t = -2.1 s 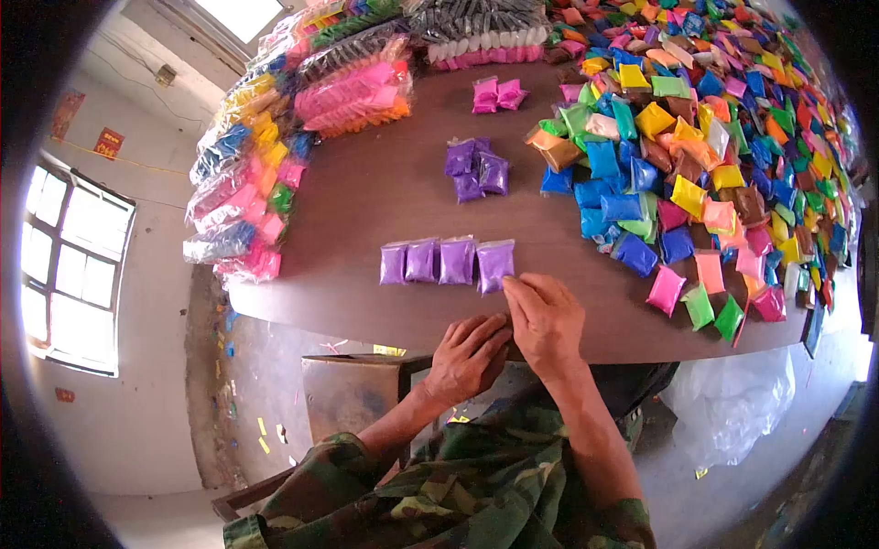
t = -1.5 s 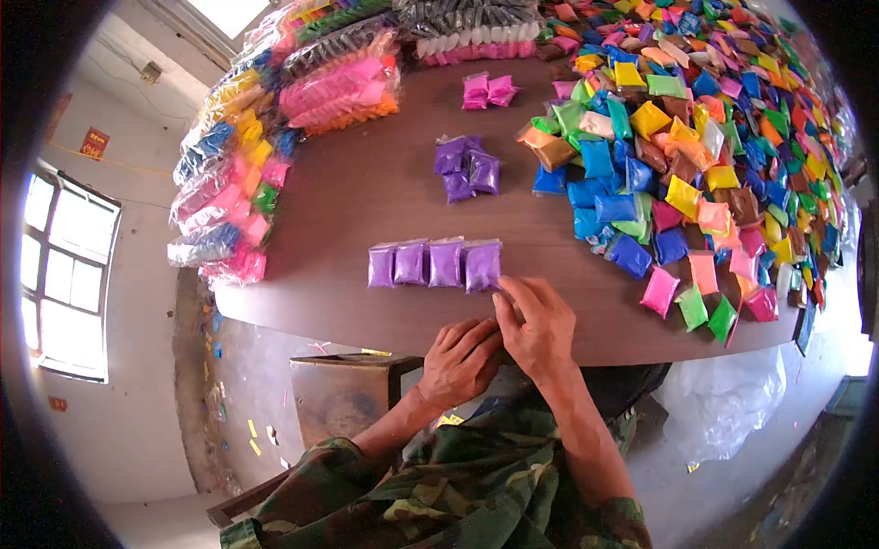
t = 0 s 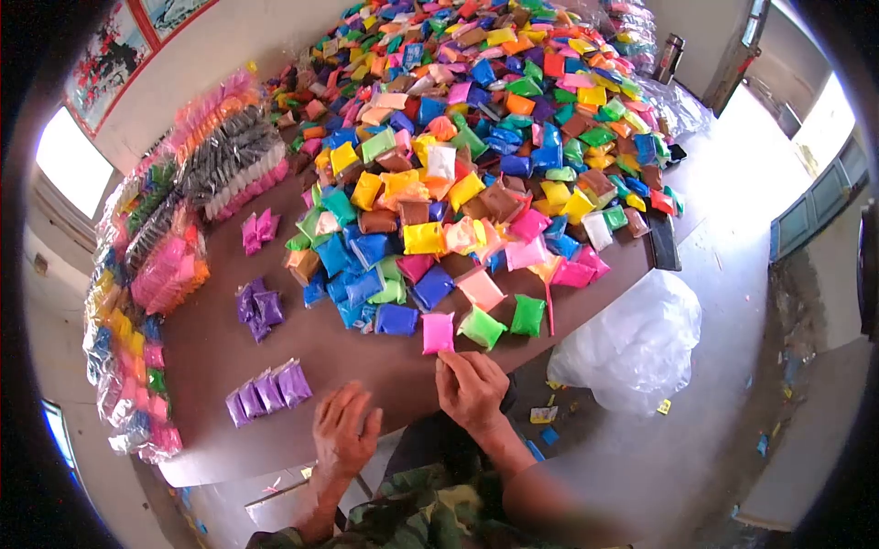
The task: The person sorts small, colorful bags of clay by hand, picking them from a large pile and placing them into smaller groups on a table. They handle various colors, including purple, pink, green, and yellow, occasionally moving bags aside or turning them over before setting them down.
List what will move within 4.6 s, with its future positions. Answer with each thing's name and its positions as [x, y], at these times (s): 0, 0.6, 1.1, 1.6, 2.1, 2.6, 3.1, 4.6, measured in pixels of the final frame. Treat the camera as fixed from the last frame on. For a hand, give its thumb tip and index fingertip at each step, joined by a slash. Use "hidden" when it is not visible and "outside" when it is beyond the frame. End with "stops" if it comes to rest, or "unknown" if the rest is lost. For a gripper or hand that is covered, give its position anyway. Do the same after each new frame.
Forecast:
bright pink clay bag: [459, 92] [459, 92] [459, 92] [459, 92] [460, 95] [446, 95] [386, 348] [409, 281]
left hand: [373, 413]/[365, 396] [448, 348]/[446, 328] [501, 245]/[496, 228] [549, 182]/[541, 171] [461, 73]/[457, 55] [434, 90]/[428, 104] [365, 349]/[365, 363] [390, 237]/[361, 179]
right hand: [445, 360]/[446, 353] [445, 366]/[448, 363] [595, 293]/[585, 308] [629, 242]/[616, 250] [631, 248]/[617, 254] [627, 245]/[616, 255] [628, 236]/[624, 233] [625, 239]/[617, 248]

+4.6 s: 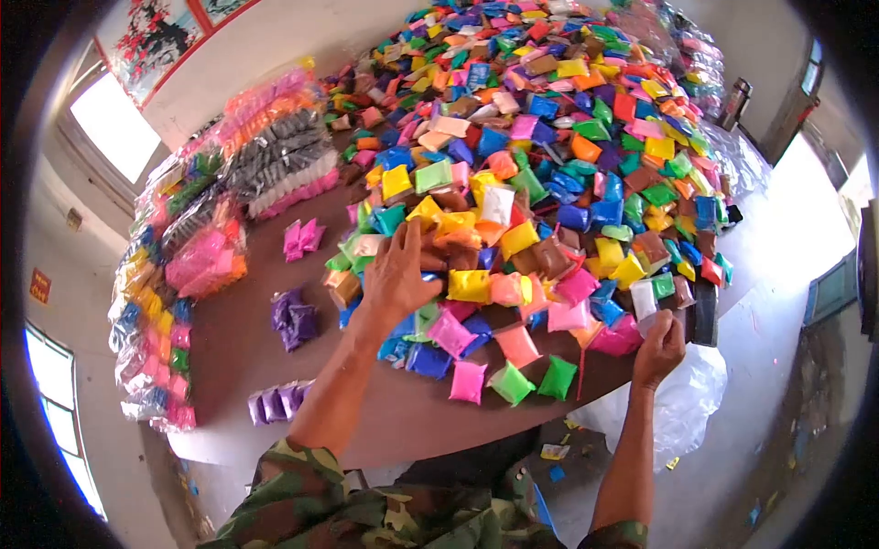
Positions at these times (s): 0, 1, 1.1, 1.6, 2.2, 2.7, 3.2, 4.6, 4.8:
pale green clay bag: [434, 176] [434, 176] [434, 176] [434, 176] [434, 176] [434, 176] [434, 176] [433, 138] [464, 145]
left hand: [435, 278]/[412, 214] [594, 247]/[602, 194] [598, 270]/[608, 223] [553, 318]/[553, 281] [452, 283]/[430, 230] [476, 260]/[452, 216] [545, 260]/[548, 239] [437, 152]/[434, 138] [449, 147]/[445, 128]

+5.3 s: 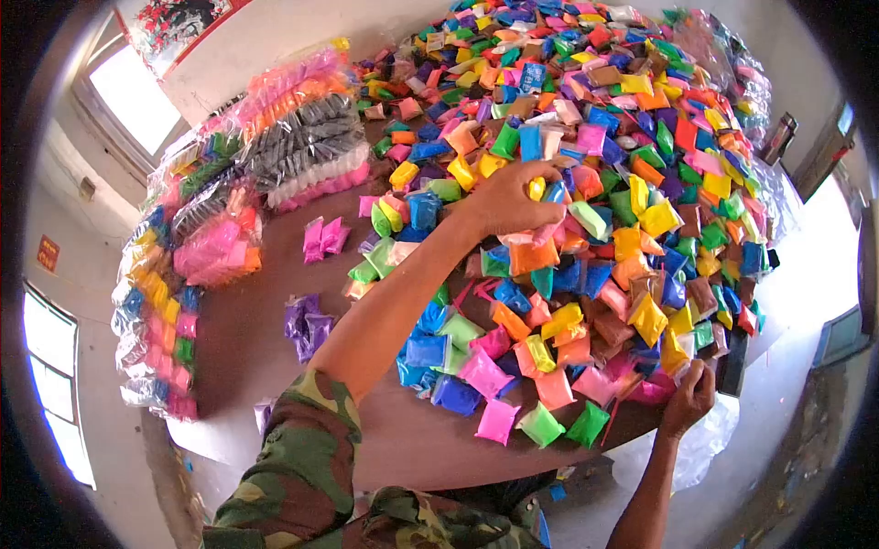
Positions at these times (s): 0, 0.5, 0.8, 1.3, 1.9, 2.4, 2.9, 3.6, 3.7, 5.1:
left hand: [560, 215]/[557, 187] [509, 287]/[517, 245] [488, 336]/[496, 287] [471, 340]/[478, 284] [400, 249]/[364, 229] [519, 249]/[518, 211] [389, 318]/[358, 285] [498, 297]/[476, 252] [502, 279]/[484, 237] [488, 306]/[480, 266]

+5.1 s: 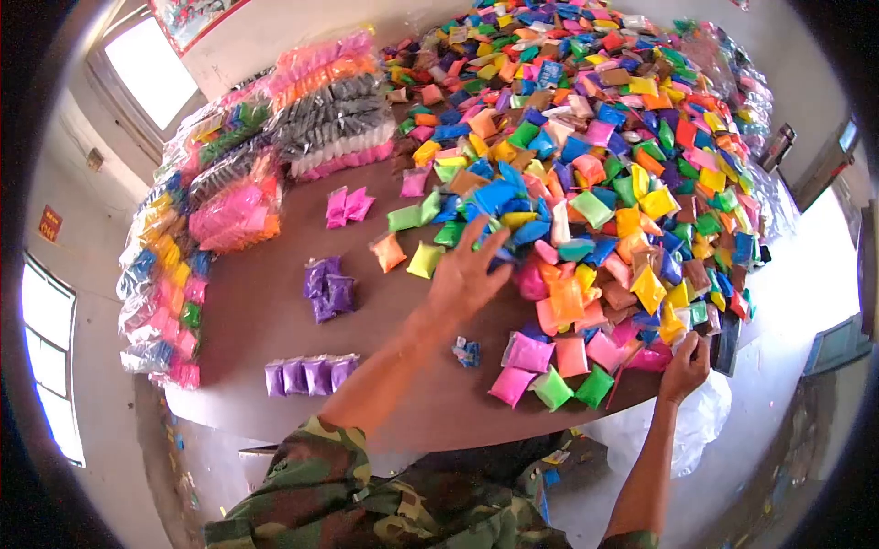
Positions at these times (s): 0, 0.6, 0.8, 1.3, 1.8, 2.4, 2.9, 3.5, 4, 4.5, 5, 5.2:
indigo clay bag: hidden [491, 169] [487, 186] [495, 178] [516, 217] hidden hidden hidden hidden hidden hidden hidden
left hand: [505, 270]/[501, 232] [491, 154]/[482, 153] [481, 166]/[479, 163] [498, 180]/[496, 176] [515, 222]/[507, 212] [683, 249]/[681, 229] [743, 281]/[750, 273] [696, 192]/[705, 180] [655, 148]/[661, 126] [710, 213]/[716, 198] [694, 214]/[697, 198] [678, 193]/[676, 175]

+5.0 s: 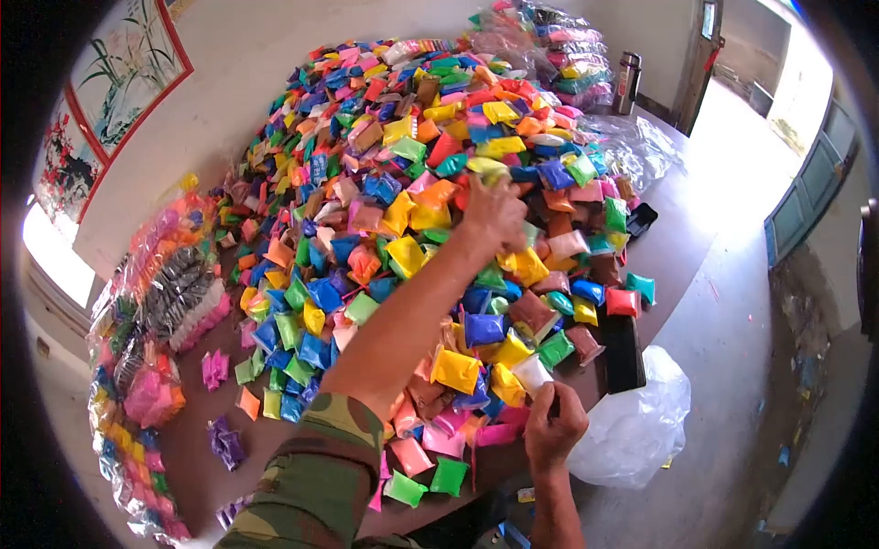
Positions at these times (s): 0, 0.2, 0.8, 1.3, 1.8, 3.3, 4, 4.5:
dark pink clay bag: hidden hidden hidden hidden hidden hidden [508, 190] [367, 266]
left hand: [512, 236]/[513, 214] [476, 228]/[471, 206] [367, 236]/[358, 224] [358, 306]/[333, 248] [354, 356]/[332, 303] [444, 339]/[436, 309] [501, 194]/[498, 188] [342, 278]/[346, 272]

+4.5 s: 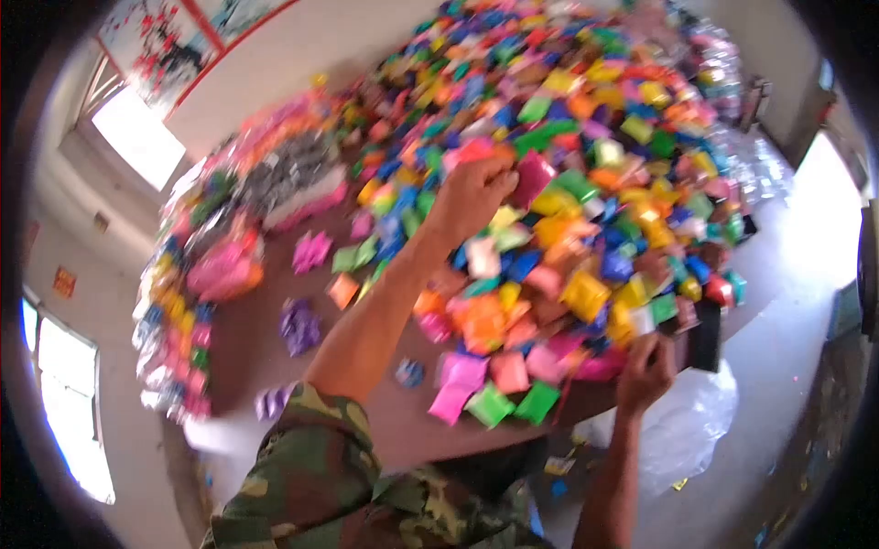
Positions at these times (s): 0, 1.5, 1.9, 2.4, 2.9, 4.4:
dark pink clay bag: [532, 177] [391, 337] stops
left hand: [513, 178]/[513, 176] [446, 407]/[449, 385] [448, 470]/[452, 454] [434, 465]/[441, 449] stops
right hand: [653, 335]/[644, 342] [653, 335]/[650, 333] [654, 338]/[652, 334] [659, 342]/[663, 331] [622, 383]/[642, 366] [617, 395]/[626, 375]

